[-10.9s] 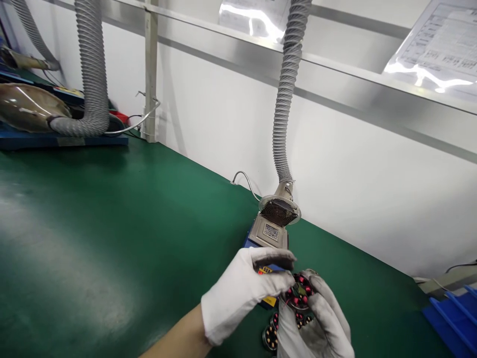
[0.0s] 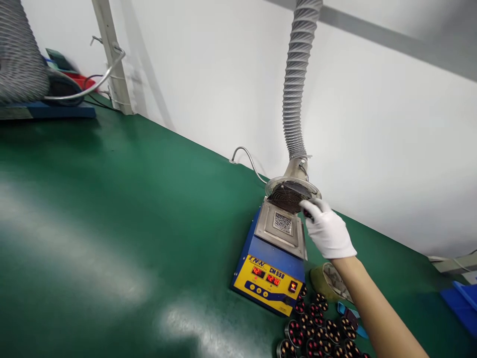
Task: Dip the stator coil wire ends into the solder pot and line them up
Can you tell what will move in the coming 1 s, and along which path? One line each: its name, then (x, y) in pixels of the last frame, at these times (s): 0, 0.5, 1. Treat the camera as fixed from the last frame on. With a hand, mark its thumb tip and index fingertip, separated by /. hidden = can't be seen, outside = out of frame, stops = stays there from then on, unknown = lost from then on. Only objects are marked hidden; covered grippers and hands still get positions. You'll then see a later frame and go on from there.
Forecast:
stator coil with red windings: (309, 211) (339, 223) outside
right hand: (309, 213)/(299, 202) (327, 224)/(340, 205) unknown

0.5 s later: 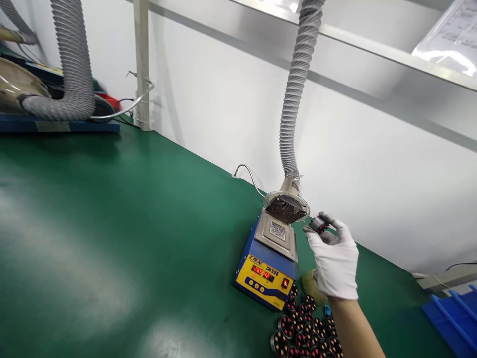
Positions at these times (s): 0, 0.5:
stator coil with red windings: (319, 226) (252, 344)
right hand: (310, 226)/(320, 213) outside

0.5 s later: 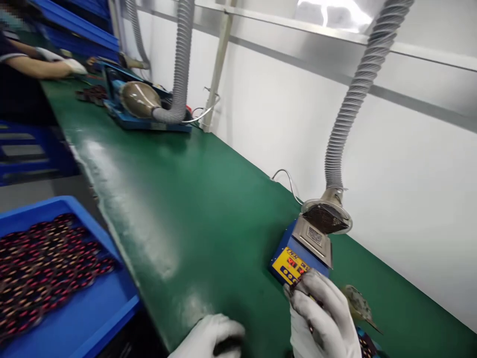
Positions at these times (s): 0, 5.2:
left hand: outside/(242, 341) outside/(76, 319)

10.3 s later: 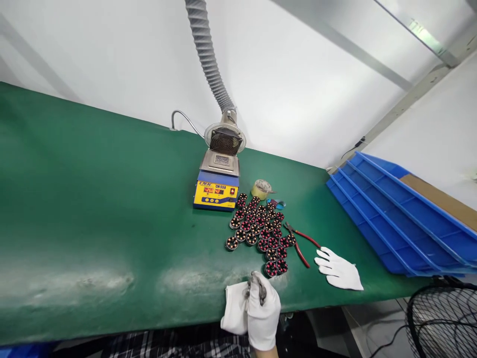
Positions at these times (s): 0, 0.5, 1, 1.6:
white work glove with stained fingertips: (237, 305) (238, 304) (246, 288) (245, 285)
right hand: (256, 282)/(253, 275) (256, 280)/(254, 274) (275, 263)/(264, 261) (283, 249)/(269, 249)

